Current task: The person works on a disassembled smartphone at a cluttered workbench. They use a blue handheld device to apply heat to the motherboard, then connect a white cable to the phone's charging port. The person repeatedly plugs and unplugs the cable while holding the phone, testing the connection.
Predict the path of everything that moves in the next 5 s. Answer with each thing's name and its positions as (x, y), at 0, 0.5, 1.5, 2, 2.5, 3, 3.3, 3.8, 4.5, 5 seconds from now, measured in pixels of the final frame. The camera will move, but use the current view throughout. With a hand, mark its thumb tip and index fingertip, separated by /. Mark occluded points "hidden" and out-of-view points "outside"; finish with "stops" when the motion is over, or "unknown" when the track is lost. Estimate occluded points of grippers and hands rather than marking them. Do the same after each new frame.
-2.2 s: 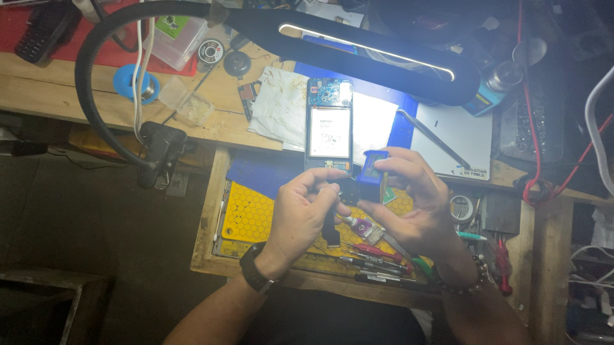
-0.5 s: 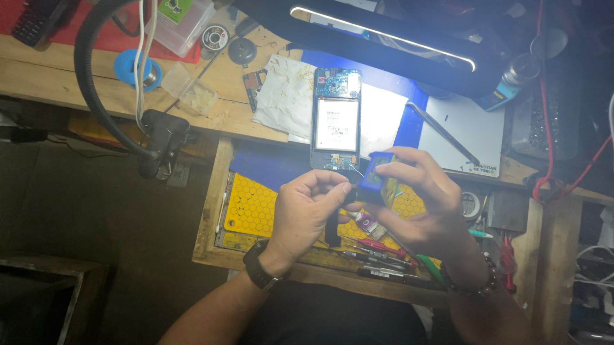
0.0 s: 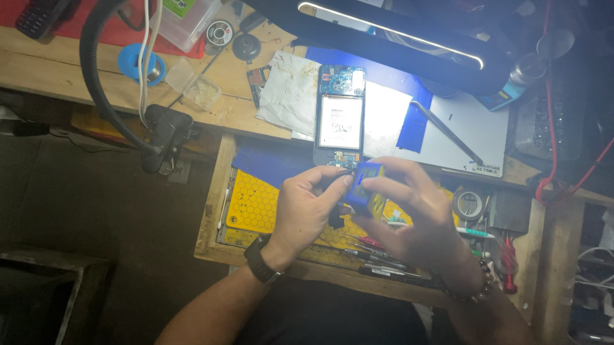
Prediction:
blue handheld device: (366, 189) (357, 183) (333, 174) (360, 177) (357, 180) (351, 191) (354, 185) (338, 178) (335, 173) (341, 175)
black flex ribbon cable: (338, 211) (331, 223) (291, 160) (287, 159) (287, 158) (290, 163) (290, 161) (313, 199) (323, 213) (324, 215)
left hand: (348, 182)/(354, 172) (341, 180)/(346, 172) (290, 161)/(278, 124) (293, 166)/(270, 119) (293, 165)/(269, 119) (295, 167)/(273, 124) (294, 166)/(272, 124) (308, 173)/(309, 156) (316, 178)/(329, 169) (319, 181)/(332, 174)
right hand: (355, 210)/(371, 175) (342, 208)/(364, 173) (331, 199)/(326, 156) (352, 204)/(362, 165) (349, 208)/(361, 168) (342, 215)/(359, 177) (342, 211)/(361, 172) (328, 201)/(342, 162) (319, 197)/(336, 159) (324, 199)/(347, 164)

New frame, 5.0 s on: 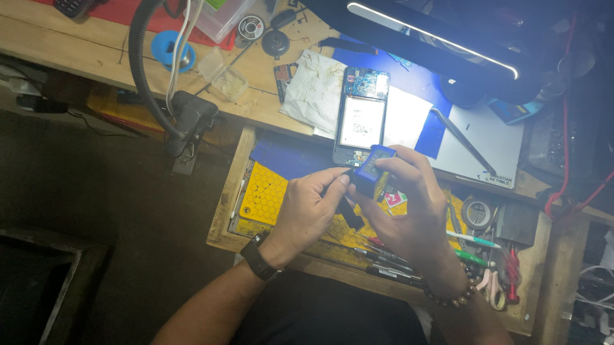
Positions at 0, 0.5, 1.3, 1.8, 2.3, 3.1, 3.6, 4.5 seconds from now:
blue handheld device: (373, 172) (375, 175) (376, 181) (374, 182) (374, 182) (371, 183) (369, 185) (460, 230)
black flex ribbon cable: (348, 211) (345, 211) (344, 209) (344, 209) (345, 209) (343, 210) (343, 210) (337, 193)
left hand: (347, 177)/(358, 171) (347, 181)/(354, 168) (348, 181)/(354, 169) (350, 181)/(355, 170) (350, 182)/(356, 171) (347, 182)/(353, 171) (348, 183)/(354, 173) (337, 182)/(340, 183)
right hand: (353, 194)/(382, 160) (354, 199)/(389, 164) (352, 203)/(383, 178) (351, 205)/(379, 179) (353, 205)/(377, 179) (350, 206)/(368, 186) (349, 209)/(382, 177) (443, 244)/(472, 206)

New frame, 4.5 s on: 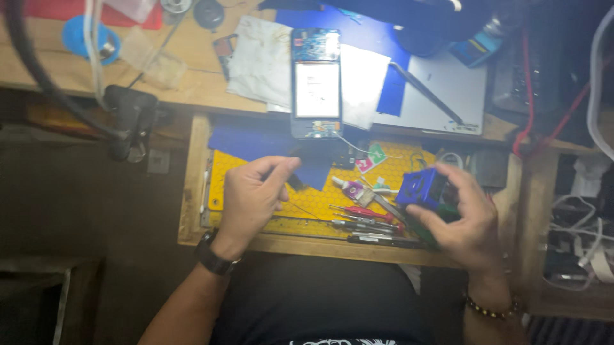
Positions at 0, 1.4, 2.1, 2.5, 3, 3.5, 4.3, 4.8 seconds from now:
blue handheld device: (425, 192) (487, 88) stops
black flex ribbon cable: (296, 174) (353, 183) (328, 149) (324, 160) (340, 169) (316, 164) (333, 117) (333, 117)
disassembled smartphone: (317, 84) (317, 84) (317, 84) (317, 84) (317, 84) (317, 84) (319, 97) (312, 110)
left hand: (292, 163)/(298, 164) (334, 190)/(341, 177) (315, 163)/(314, 136) (313, 161)/(307, 130) (333, 183)/(330, 159) (310, 158)/(301, 133) (315, 149)/(314, 139) (307, 134)/(310, 123)
right hand: (412, 208)/(436, 165) (427, 166)/(440, 143) (355, 165)/(350, 150) (343, 171)/(344, 155) (353, 170)/(363, 135) (329, 191)/(331, 174) (350, 153)/(356, 136) (343, 155)/(349, 138)

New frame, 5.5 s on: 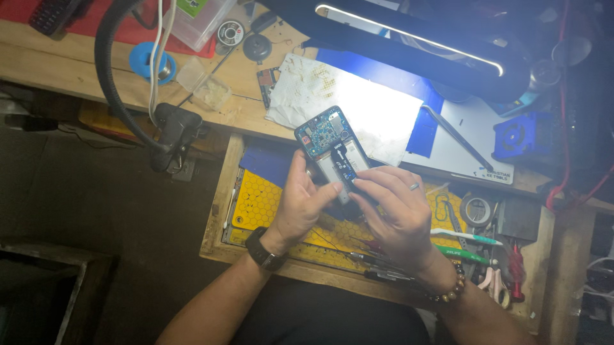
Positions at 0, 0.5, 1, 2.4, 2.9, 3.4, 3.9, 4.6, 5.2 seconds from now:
black flex ribbon cable: (343, 169) (331, 182) (338, 202) (343, 203) (341, 205) (337, 209) (336, 209) (338, 209) (342, 179)
disassembled smartphone: (339, 160) (333, 167) (345, 191) (345, 193) (342, 194) (341, 197) (340, 196) (343, 193) (347, 165)
left hand: (338, 182)/(327, 145) (330, 170)/(327, 150) (345, 191)/(344, 170) (344, 189)/(345, 172) (342, 186)/(344, 176) (340, 186)/(342, 180) (337, 184)/(343, 172) (341, 184)/(347, 172) (340, 158)/(347, 142)
right hand: (354, 195)/(358, 181) (333, 213)/(340, 196) (355, 196)/(346, 175) (354, 196)/(349, 172) (353, 198)/(346, 172) (349, 203)/(344, 175) (348, 202)/(343, 173) (352, 205)/(345, 172) (376, 188)/(379, 162)

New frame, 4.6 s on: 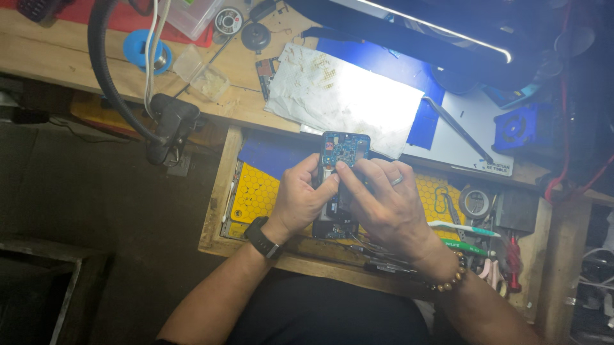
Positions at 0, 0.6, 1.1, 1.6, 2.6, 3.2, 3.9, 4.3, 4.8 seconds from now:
black flex ribbon cable: (336, 201) (340, 171) (353, 151) (352, 152) (344, 153) (344, 155) (330, 169) (330, 170) (330, 176)
disassembled smartphone: (341, 185) (345, 158) (358, 141) (359, 140) (351, 140) (351, 140) (336, 156) (334, 158) (337, 166)
left hand: (338, 176)/(344, 165) (338, 150)/(345, 134) (361, 157)/(349, 107) (365, 181)/(336, 104) (357, 184)/(326, 110) (356, 185)/(324, 111) (317, 137)/(327, 135) (317, 138)/(325, 139) (325, 137)/(334, 140)
right hand: (350, 198)/(343, 164) (374, 180)/(377, 154) (374, 182)/(367, 161) (371, 182)/(369, 159) (367, 186)/(362, 163) (363, 186)/(359, 167) (356, 198)/(352, 180) (355, 200)/(350, 182) (349, 199)/(341, 185)

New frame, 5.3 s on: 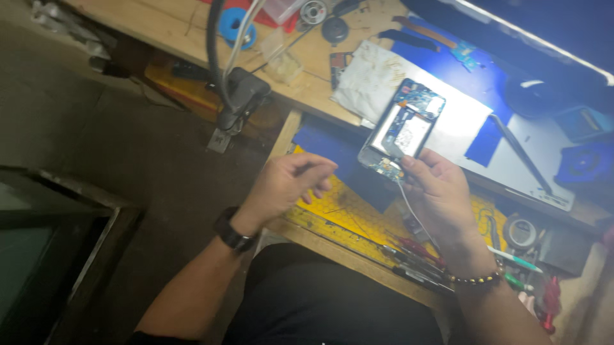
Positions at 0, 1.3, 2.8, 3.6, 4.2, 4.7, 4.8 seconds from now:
disassembled smartphone: (403, 130) (405, 117) (405, 117) (405, 117) (409, 126) stops
white charging cable: (239, 40) (247, 27) (243, 156) (250, 168) (252, 155) stops
left hand: (323, 166)/(332, 167) (234, 98)/(225, 91) (172, 79)/(189, 79) (347, 152)/(350, 146) (396, 165)/(395, 175) (398, 169)/(392, 182) (397, 169)/(392, 182)
right hand: (408, 159)/(397, 150) (417, 174)/(405, 171) (360, 270)/(346, 229) (373, 206)/(362, 204) (388, 194)/(366, 197) stops

